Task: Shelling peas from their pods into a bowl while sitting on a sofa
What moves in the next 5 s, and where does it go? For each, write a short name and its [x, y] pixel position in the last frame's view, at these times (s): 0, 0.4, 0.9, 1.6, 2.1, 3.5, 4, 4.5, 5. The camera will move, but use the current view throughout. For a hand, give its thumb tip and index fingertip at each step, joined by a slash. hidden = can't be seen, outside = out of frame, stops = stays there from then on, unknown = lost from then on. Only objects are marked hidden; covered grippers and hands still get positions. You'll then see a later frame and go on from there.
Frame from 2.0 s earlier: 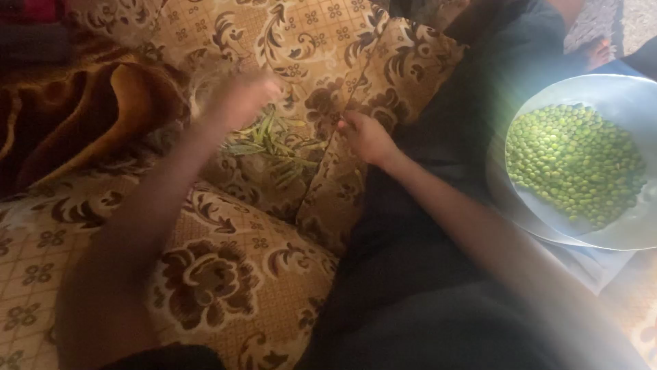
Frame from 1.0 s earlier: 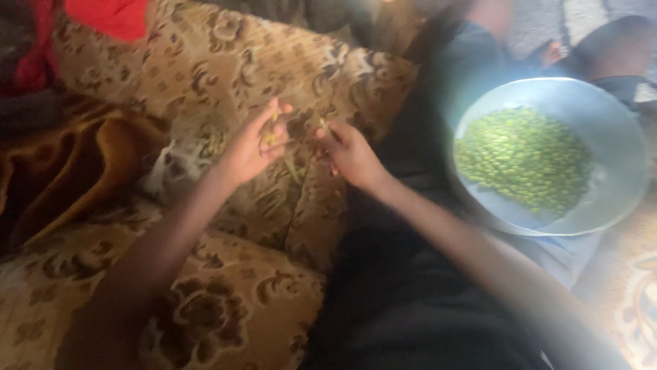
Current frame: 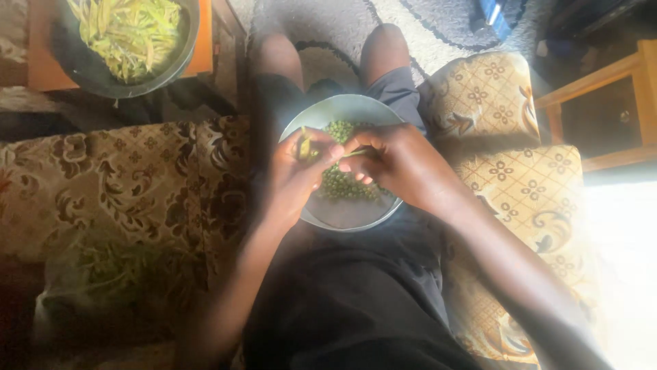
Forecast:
green pea pod: [354, 153] [342, 135] [353, 136] [348, 140] [349, 143] [346, 142] stops
yellow-green pea pod: [305, 147] [297, 159] [316, 153] [318, 159] [315, 167] [314, 154] [314, 150] [311, 150] [299, 148]
left hand: [342, 148]/[330, 143] [344, 158]/[327, 129] [354, 146]/[349, 137] [350, 152]/[339, 138] [344, 159]/[339, 130] [345, 148]/[343, 133] [340, 146]/[340, 132] [344, 149]/[339, 132] [329, 138]/[326, 133]
right hand: [345, 165]/[340, 161] [345, 147]/[339, 136] [355, 147]/[354, 130] [350, 145]/[347, 142] [359, 128]/[357, 125] [359, 142]/[354, 132] [358, 140]/[356, 133] [359, 136]/[353, 126] [348, 166]/[337, 124]

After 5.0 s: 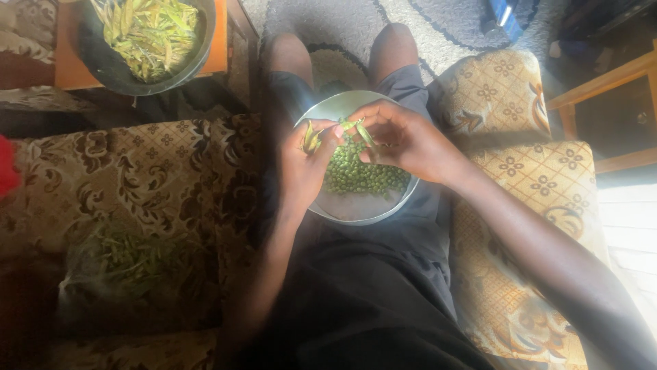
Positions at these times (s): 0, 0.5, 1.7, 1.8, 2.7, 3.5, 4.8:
green pea pod: [357, 128] [81, 0] hidden hidden hidden hidden hidden
yellowish pea pod: hidden hidden [352, 114] [355, 102] [363, 133] [362, 116] [356, 119]
yellow-green pea pod: [311, 140] hidden [334, 138] [315, 133] [332, 140] [313, 138] [315, 137]
left hand: [340, 130]/[338, 125] outside [322, 104]/[339, 95] [296, 104]/[313, 95] [369, 136]/[361, 121] [346, 129]/[345, 119] [347, 125]/[350, 125]
right hand: [359, 156]/[348, 115] [368, 134]/[358, 116] [366, 143]/[360, 123] [375, 127]/[370, 113] [368, 127]/[368, 118] [382, 102]/[382, 100] [374, 117]/[372, 100]

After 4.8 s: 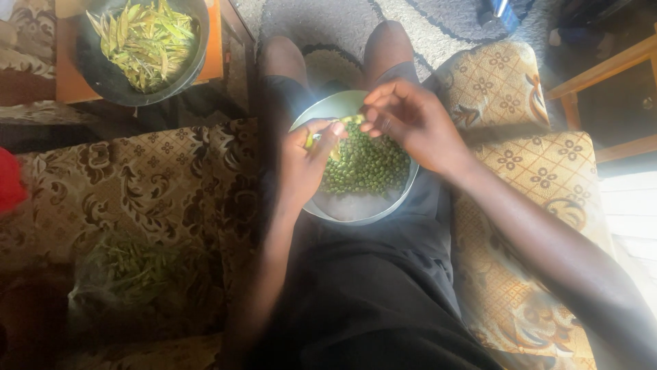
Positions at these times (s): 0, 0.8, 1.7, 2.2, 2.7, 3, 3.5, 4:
yellowish pea pod: [350, 120] [346, 126] [293, 84] hidden hidden hidden hidden hidden
yellow-green pea pod: [310, 140] [322, 149] [245, 103] [293, 117] [341, 132] [343, 116] [352, 116] [365, 129]
short green pea pod: hidden hidden hidden hidden [341, 156] [343, 164] [325, 154] hidden
left hand: [342, 126]/[345, 127] [349, 133]/[351, 137] [270, 82]/[283, 95] [181, 45]/[182, 21] [324, 97]/[354, 95] [342, 110]/[363, 99] [304, 104]/[332, 90] [371, 143]/[363, 124]
right hand: [368, 117]/[365, 101] [354, 136]/[350, 126] [356, 153]/[350, 119] [357, 136]/[351, 119] [353, 153]/[348, 141] [356, 144]/[351, 124] [376, 130]/[366, 117] [373, 129]/[365, 122]

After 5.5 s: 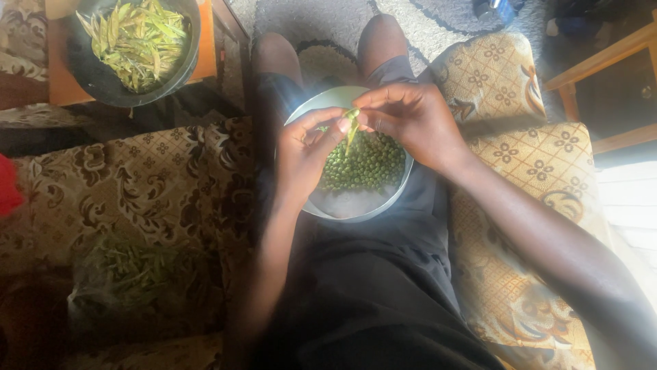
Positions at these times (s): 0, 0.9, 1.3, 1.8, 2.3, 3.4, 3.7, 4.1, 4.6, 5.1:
yellow-green pea pod: [352, 125] [356, 123] [352, 120] [341, 126] [344, 115] [345, 125] [347, 123] [347, 115] [289, 88] hidden
left hand: [347, 121]/[344, 107] [339, 135]/[350, 130] [341, 118]/[346, 120] [342, 130]/[340, 117] [339, 123]/[344, 115] [343, 123]/[329, 91] [332, 115]/[330, 106] [334, 121]/[330, 105] [267, 84]/[268, 85] [256, 67]/[255, 35]
right hand: [356, 122]/[352, 106] [361, 117]/[359, 104] [359, 123]/[351, 106] [358, 134]/[344, 113] [361, 127]/[347, 106] [359, 119]/[353, 117] [358, 121]/[355, 120] [360, 109]/[358, 110] [367, 99]/[359, 89] [352, 123]/[352, 127]

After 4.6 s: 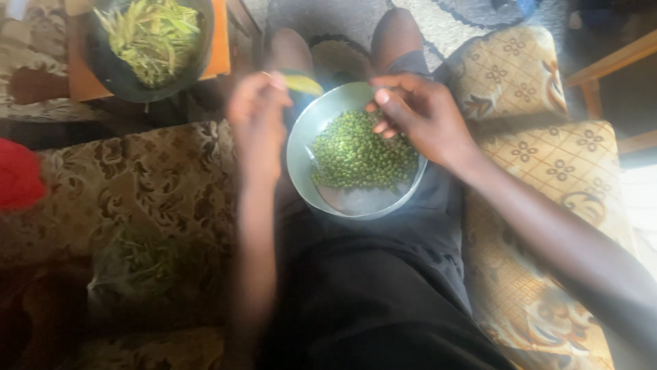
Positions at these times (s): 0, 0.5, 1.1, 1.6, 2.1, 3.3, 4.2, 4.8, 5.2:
short green pea pod: hidden hidden [374, 102] [373, 104] [373, 110] [367, 108] [367, 108] [364, 112] [373, 109]
left hand: [278, 78]/[279, 80] [267, 62]/[267, 29] [363, 109]/[358, 94] [370, 114]/[360, 104] [379, 121]/[373, 102] [371, 118]/[359, 102] [361, 119]/[349, 97] [357, 118]/[346, 97] [358, 116]/[356, 100]
right hand: [378, 94]/[371, 84] [362, 119]/[363, 122] [368, 113]/[364, 95] [370, 112]/[373, 98] [373, 110]/[378, 96] [368, 106]/[365, 97] [379, 98]/[375, 93] [370, 110]/[369, 106] [362, 120]/[365, 102]

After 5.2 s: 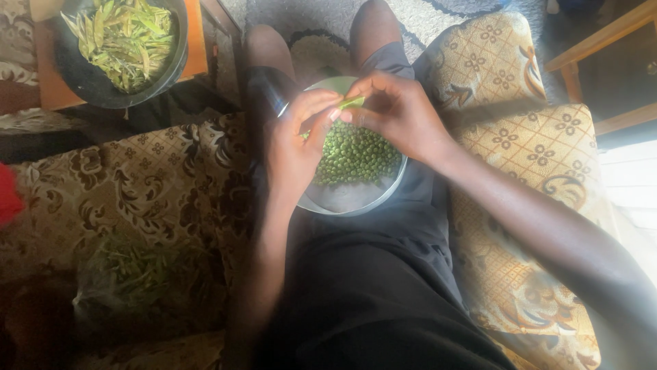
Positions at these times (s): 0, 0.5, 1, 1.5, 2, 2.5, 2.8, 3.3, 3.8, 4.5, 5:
short green pea pod: [351, 103] [349, 103] [215, 41] hidden hidden hidden hidden hidden hidden hidden hidden
slender green pea pod: hidden hidden hidden hidden hidden [267, 154] [334, 109] [348, 120] [350, 146] [343, 138] [349, 107]
left hand: [336, 111]/[333, 95] [336, 110]/[337, 100] [199, 53]/[193, 37] [110, 159]/[113, 157] [211, 254]/[205, 241] [249, 162]/[243, 161] [330, 135]/[323, 113] [355, 129]/[348, 114] [358, 134]/[351, 122] [349, 131]/[337, 124] [326, 129]/[314, 112]
right hand: [341, 115]/[342, 96] [344, 115]/[338, 100] [348, 113]/[345, 91] [362, 102]/[364, 104] [380, 85]/[379, 106] [339, 149]/[331, 128] [349, 117]/[344, 94] [351, 124]/[349, 108] [347, 124]/[348, 119] [347, 121]/[344, 116] [363, 84]/[360, 80]

